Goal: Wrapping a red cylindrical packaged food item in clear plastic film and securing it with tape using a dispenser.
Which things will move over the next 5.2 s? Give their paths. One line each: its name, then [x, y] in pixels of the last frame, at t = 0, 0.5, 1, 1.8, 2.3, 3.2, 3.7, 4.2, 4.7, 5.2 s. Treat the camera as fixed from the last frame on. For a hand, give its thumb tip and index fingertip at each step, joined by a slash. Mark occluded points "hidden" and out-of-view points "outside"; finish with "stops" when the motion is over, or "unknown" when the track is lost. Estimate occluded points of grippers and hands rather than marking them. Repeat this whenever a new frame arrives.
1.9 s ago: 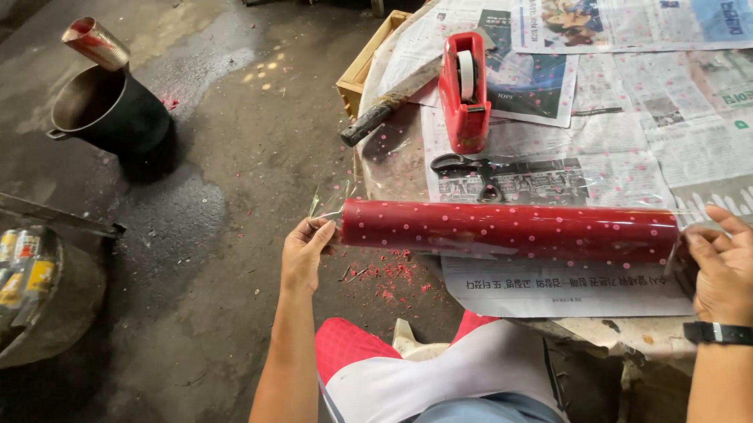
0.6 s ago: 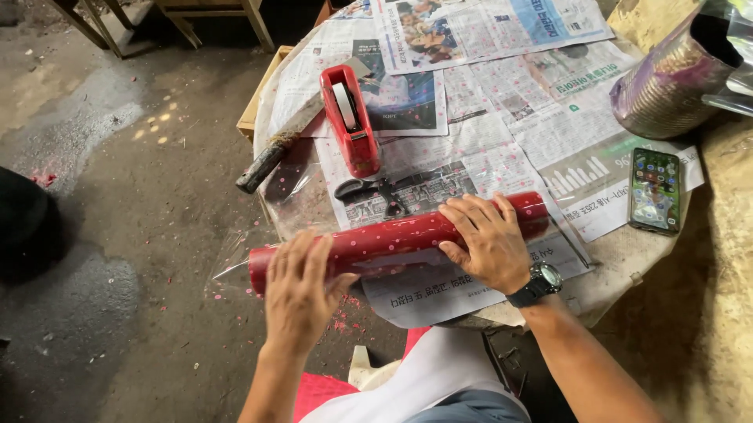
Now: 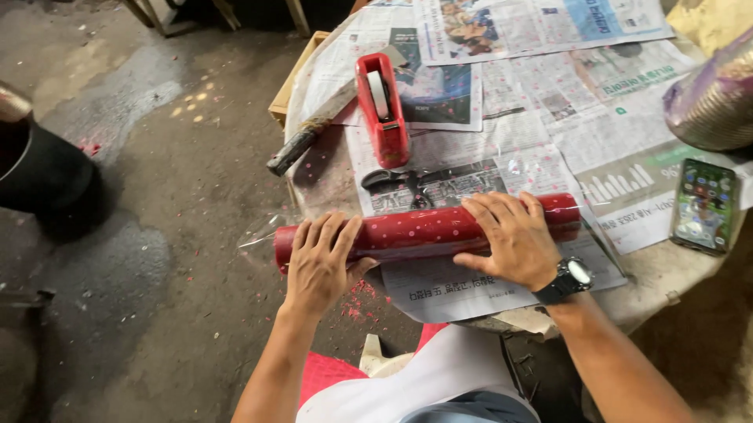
left hand: [377, 260]/[357, 219] [371, 272]/[355, 217] [376, 232]/[356, 189] [398, 124]/[392, 132] [386, 178]/[386, 186] [413, 259]/[415, 251] [409, 294]/[402, 289] [441, 294]/[416, 247] [430, 297]/[414, 252] [431, 311]/[423, 258]
right hand: [460, 255]/[463, 200] [476, 258]/[458, 206] [481, 268]/[460, 215] [481, 264]/[461, 212] [481, 264]/[462, 215] [478, 273]/[461, 214] [479, 273]/[462, 215] [481, 271]/[462, 215] stops

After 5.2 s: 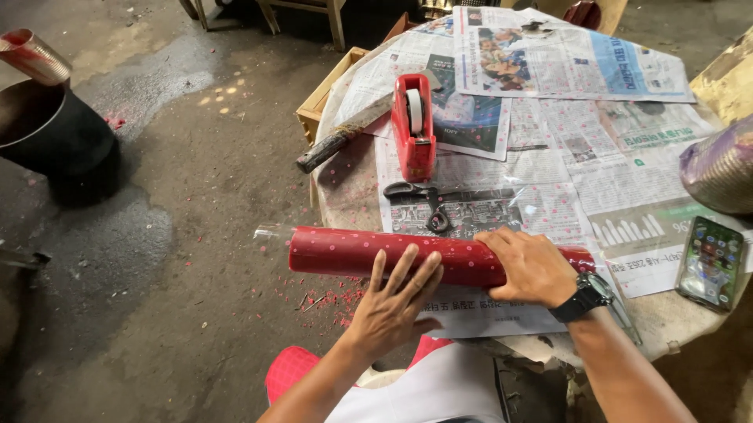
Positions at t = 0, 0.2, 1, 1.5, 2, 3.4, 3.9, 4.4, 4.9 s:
red cylinder in clear dotted plastic film: [440, 260] [439, 260] [445, 291] [439, 306] [449, 212] [437, 253] [442, 268] [449, 292] [446, 297]
left hand: [441, 327]/[442, 273] [434, 360]/[442, 315] [363, 318]/[360, 255] [354, 332]/[358, 270] [348, 220]/[345, 184] [441, 278]/[431, 225] [442, 303]/[429, 244] [423, 323]/[409, 258] [412, 317]/[395, 262]
right hand: [491, 293]/[480, 237] [490, 295]/[479, 238] [525, 327]/[529, 266] [525, 351]/[515, 279] [540, 230]/[562, 190] [501, 290]/[527, 231] [463, 304]/[474, 248] [475, 328]/[491, 275] [494, 294]/[493, 274]

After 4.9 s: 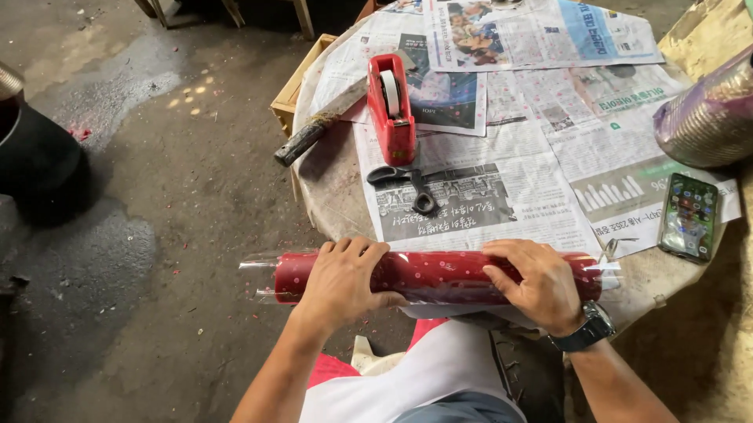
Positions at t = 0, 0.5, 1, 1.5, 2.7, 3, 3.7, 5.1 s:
red cylinder in clear dotted plastic film: [438, 277] [439, 280] [440, 269] [446, 248] [448, 254] [452, 268] [451, 262] [457, 257]
left hand: [406, 301]/[384, 248] [399, 310]/[384, 255] [400, 302]/[382, 246] [403, 279]/[391, 224] [393, 243]/[382, 246] [398, 245]/[389, 247] [397, 214]/[383, 215] [385, 144]/[382, 151]
right hand: [485, 269]/[482, 250] [488, 287]/[494, 252] [502, 301]/[497, 244] [494, 262]/[499, 227] [500, 246]/[498, 235] [486, 247]/[483, 237] [479, 271]/[480, 234] [480, 259]/[484, 230]

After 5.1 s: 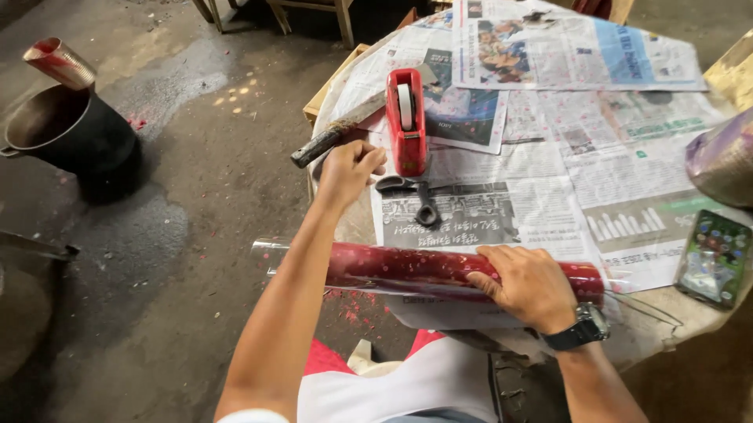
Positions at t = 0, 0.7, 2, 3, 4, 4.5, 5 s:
red cylinder in clear dotted plastic film: [447, 273] [437, 264] [439, 267] [439, 269] [436, 274] [432, 271] [440, 268]
left hand: [386, 156]/[384, 162] [366, 267]/[369, 270] [380, 247]/[377, 250] [386, 245]/[374, 248] [407, 287]/[387, 240] [409, 124]/[398, 132] [416, 148]/[413, 154]

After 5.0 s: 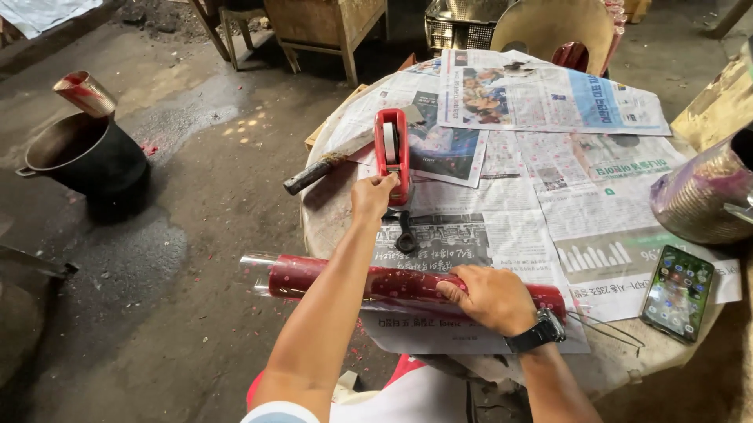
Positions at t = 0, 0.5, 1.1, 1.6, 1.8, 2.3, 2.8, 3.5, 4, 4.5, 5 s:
red cylinder in clear dotted plastic film: [414, 289] [419, 289] [420, 284] [419, 283] [418, 285] [421, 288] [419, 289] [416, 289] [414, 288] [412, 297] [411, 304]
left hand: [398, 178]/[396, 182] [389, 183]/[390, 184] [416, 266]/[429, 271] [383, 264]/[399, 268] [411, 271]/[425, 279] [424, 280]/[428, 276] [425, 299]/[422, 274] [422, 273]/[419, 274] [426, 287]/[423, 268] [396, 327]/[394, 262] [329, 321]/[326, 266]
right hand: [439, 283]/[452, 277] [443, 274]/[451, 274] [461, 274]/[455, 274] [463, 281]/[460, 279] [462, 278]/[460, 275] [464, 278]/[460, 276] [464, 280]/[458, 278] [462, 282]/[457, 280] [463, 282]/[457, 280] [461, 300]/[456, 294] [404, 339]/[400, 286]

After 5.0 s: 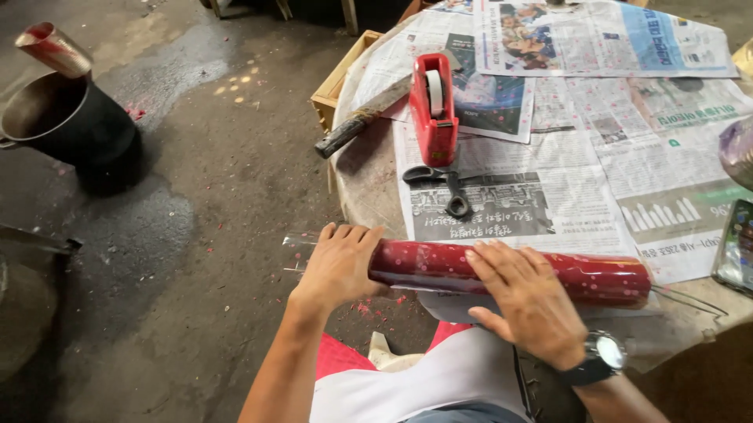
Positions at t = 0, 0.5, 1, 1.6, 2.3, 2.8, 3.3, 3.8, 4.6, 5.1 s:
red cylinder in clear dotted plastic film: [485, 271] [476, 270] [499, 255] [503, 249] [513, 250] [509, 248] [512, 250] [513, 250] [517, 253] [469, 237]
left hand: [392, 292]/[382, 234] [329, 287]/[312, 226] [373, 270]/[361, 219] [447, 108]/[424, 121] [425, 139]/[419, 138] [356, 221]/[366, 231] [365, 222]/[364, 232] [367, 215]/[361, 226] [401, 241]/[382, 215] [388, 258]/[387, 204]
right hand: [477, 308]/[474, 253] [503, 310]/[477, 242] [525, 285]/[504, 225] [521, 280]/[505, 223] [522, 280]/[505, 220] [522, 275]/[502, 217] [521, 280]/[501, 220] [522, 278]/[501, 218] [517, 289]/[503, 223] [474, 267]/[461, 210]

